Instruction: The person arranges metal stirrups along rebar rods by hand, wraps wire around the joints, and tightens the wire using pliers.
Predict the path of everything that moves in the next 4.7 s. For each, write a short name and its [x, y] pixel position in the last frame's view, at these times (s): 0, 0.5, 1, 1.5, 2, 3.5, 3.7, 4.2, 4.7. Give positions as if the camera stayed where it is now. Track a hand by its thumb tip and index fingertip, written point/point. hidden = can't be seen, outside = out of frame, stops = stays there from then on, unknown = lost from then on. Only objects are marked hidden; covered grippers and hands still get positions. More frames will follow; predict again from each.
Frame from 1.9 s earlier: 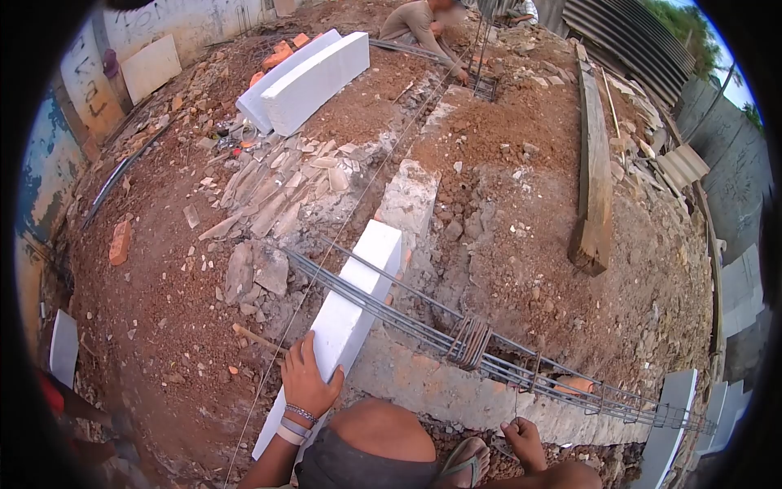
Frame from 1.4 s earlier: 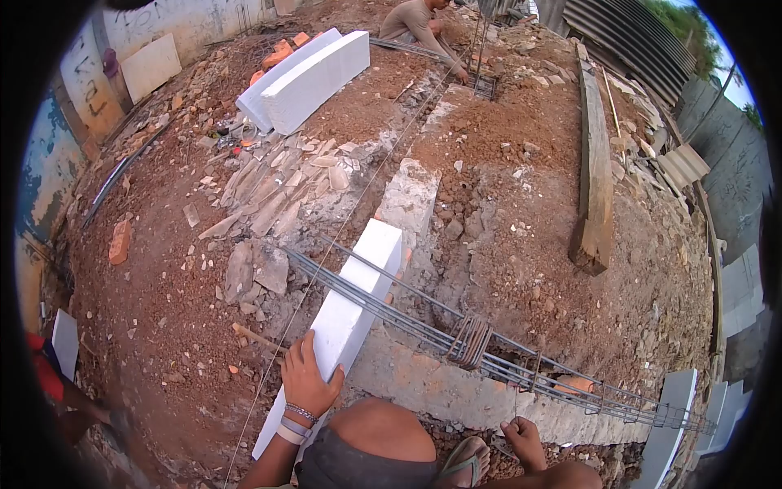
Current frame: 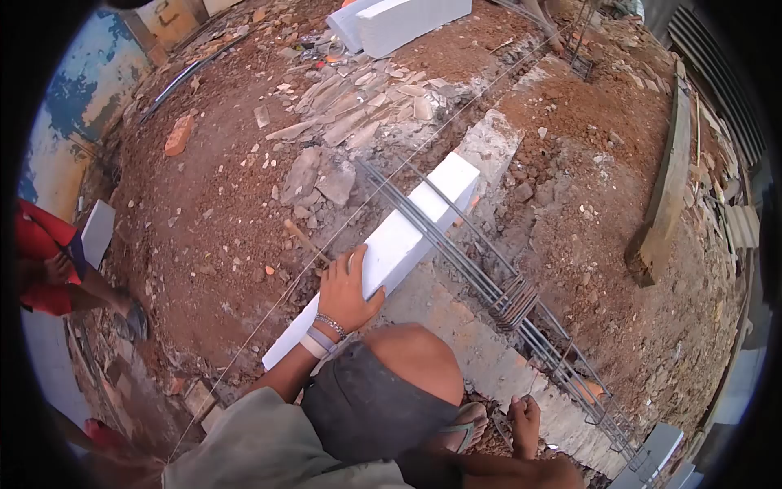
thin tie wire: [533, 383] hidden hidden hidden hidden hidden hidden [521, 371] [519, 387]
left hand: [379, 290]/[361, 246] [379, 292]/[357, 248] [383, 295]/[358, 251] [382, 299]/[360, 253] [382, 300]/[360, 253] [383, 298]/[360, 249] [383, 298]/[360, 251] [442, 343]/[449, 320] [524, 360]/[503, 348]
right hand: [516, 398]/[517, 411] [502, 394]/[508, 406] [465, 385]/[472, 394] [465, 369]/[472, 377] [460, 360]/[467, 367] [450, 394]/[461, 398] [463, 397]/[464, 401] [518, 400]/[507, 403] [529, 412]/[514, 411]

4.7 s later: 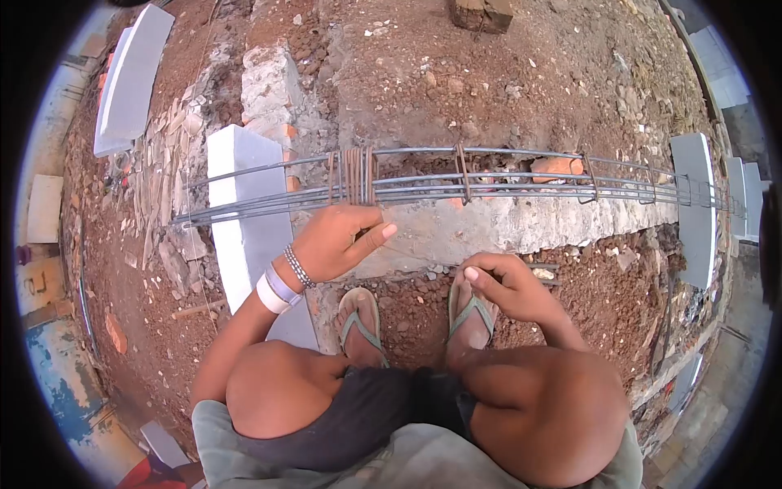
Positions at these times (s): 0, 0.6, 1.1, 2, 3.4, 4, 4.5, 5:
bundle of rectangular metal stirrups: [357, 175] [363, 180] [305, 186] [305, 186] [276, 192] [266, 190] [235, 194] [180, 209]
thin tie wire: [425, 257] [475, 212] [440, 168] hidden hidden hidden hidden hidden
long steel rebar rods: [428, 178] [428, 178] [428, 178] [428, 178] [385, 178] stops
left hand: [391, 231]/[365, 238] [379, 209]/[369, 140] [322, 213]/[311, 151] [321, 217]/[309, 150] [284, 215]/[278, 160] [275, 211]/[268, 154] [242, 216]/[233, 160] [192, 227]/[180, 174]
right hand: [467, 270]/[457, 278] [494, 233]/[497, 254] [443, 209]/[458, 189] [554, 212]/[555, 221] [368, 202]/[352, 165] [369, 195]/[355, 157] stops

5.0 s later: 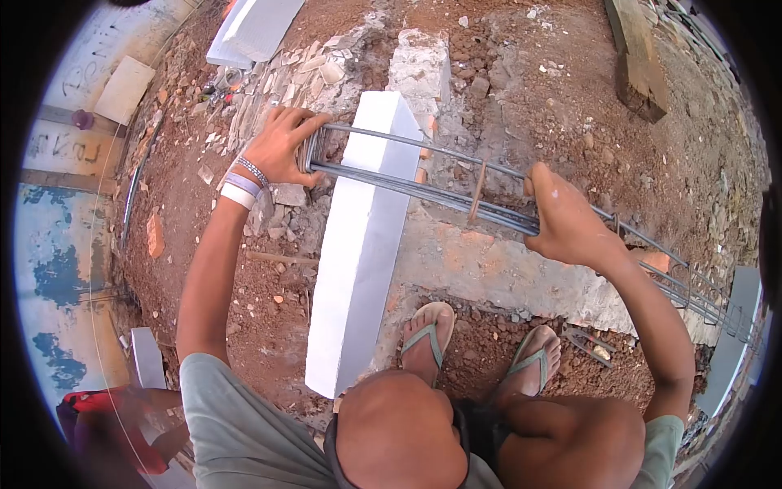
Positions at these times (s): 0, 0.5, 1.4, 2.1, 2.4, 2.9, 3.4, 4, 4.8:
bundle of rectangular metal stirrups: [308, 149] [261, 174] [521, 352] [578, 351] [580, 354] [609, 422] [602, 416] stops
thin tie wire: hidden hidden hidden hidden hidden hidden hidden [598, 321] [580, 284]
long steel rebar rods: [525, 213] [521, 221] [550, 235] stops
left hand: [317, 174]/[329, 113] [266, 187]/[260, 143] [511, 373]/[562, 354] [569, 371]/[612, 341] [566, 374]/[608, 335] [530, 339]/[544, 318] [593, 366]/[614, 340] [619, 305]/[603, 309] [462, 146]/[458, 134]
right hand: [534, 230]/[538, 191] [527, 234]/[531, 196] [590, 346]/[593, 360] [596, 343]/[573, 324] [582, 340]/[577, 332] [614, 417]/[614, 422] [660, 407]/[642, 414] [583, 352]/[570, 360] [616, 330]/[604, 331]

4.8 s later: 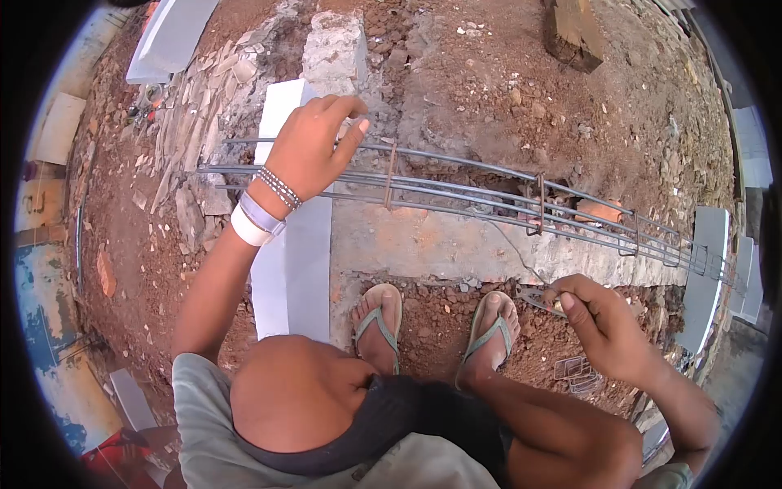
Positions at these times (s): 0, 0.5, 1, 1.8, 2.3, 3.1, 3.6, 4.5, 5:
thin tie wire: [516, 251] [420, 237] [400, 207] [378, 210] [387, 206] [384, 206] [387, 206] [397, 212] [386, 212]
long steel rebar rods: [489, 193] [489, 193] [489, 193] [475, 199] [471, 199] [466, 193] stops
left hand: [363, 123]/[358, 111] [360, 176]/[358, 164] [385, 197]/[384, 187] [354, 221]/[348, 215] [362, 216]/[350, 196] [370, 210]/[350, 194] [374, 202]/[364, 202] [380, 189]/[372, 198] [373, 192]/[356, 209]
right hand: [564, 296]/[552, 297] [436, 270]/[425, 265] [417, 226]/[413, 221] [397, 202]/[391, 200] [398, 195]/[394, 204] [399, 188]/[396, 192] [398, 195]/[395, 210] [412, 199]/[403, 197] [406, 194]/[407, 194]

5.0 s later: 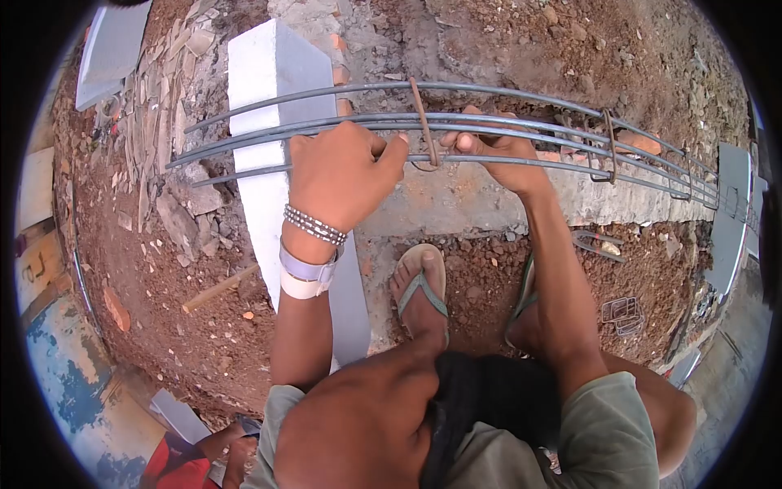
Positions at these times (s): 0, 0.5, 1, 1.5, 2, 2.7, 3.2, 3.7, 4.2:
thin tie wire: [424, 169] [429, 167] [412, 168] [423, 162] [432, 158] [444, 184] [428, 180] [415, 176] [417, 176]
long steel rebar rods: [507, 127] [514, 129] [517, 129] [517, 129] [519, 132] [537, 135] stops
left hand: [407, 146]/[384, 172] [419, 145]/[406, 140] [405, 138]/[390, 137] [416, 147]/[414, 133] [418, 180]/[435, 161] [408, 189]/[432, 174] [389, 182]/[412, 168] [398, 179]/[389, 173] [417, 184]/[402, 185]
right hand: [447, 141]/[443, 141] [445, 136]/[437, 137] [435, 143]/[427, 148] [442, 138]/[425, 150] [433, 147]/[430, 154] [472, 204]/[479, 197] [432, 84]/[437, 71] [646, 294]/[644, 282] [598, 257]/[604, 232]

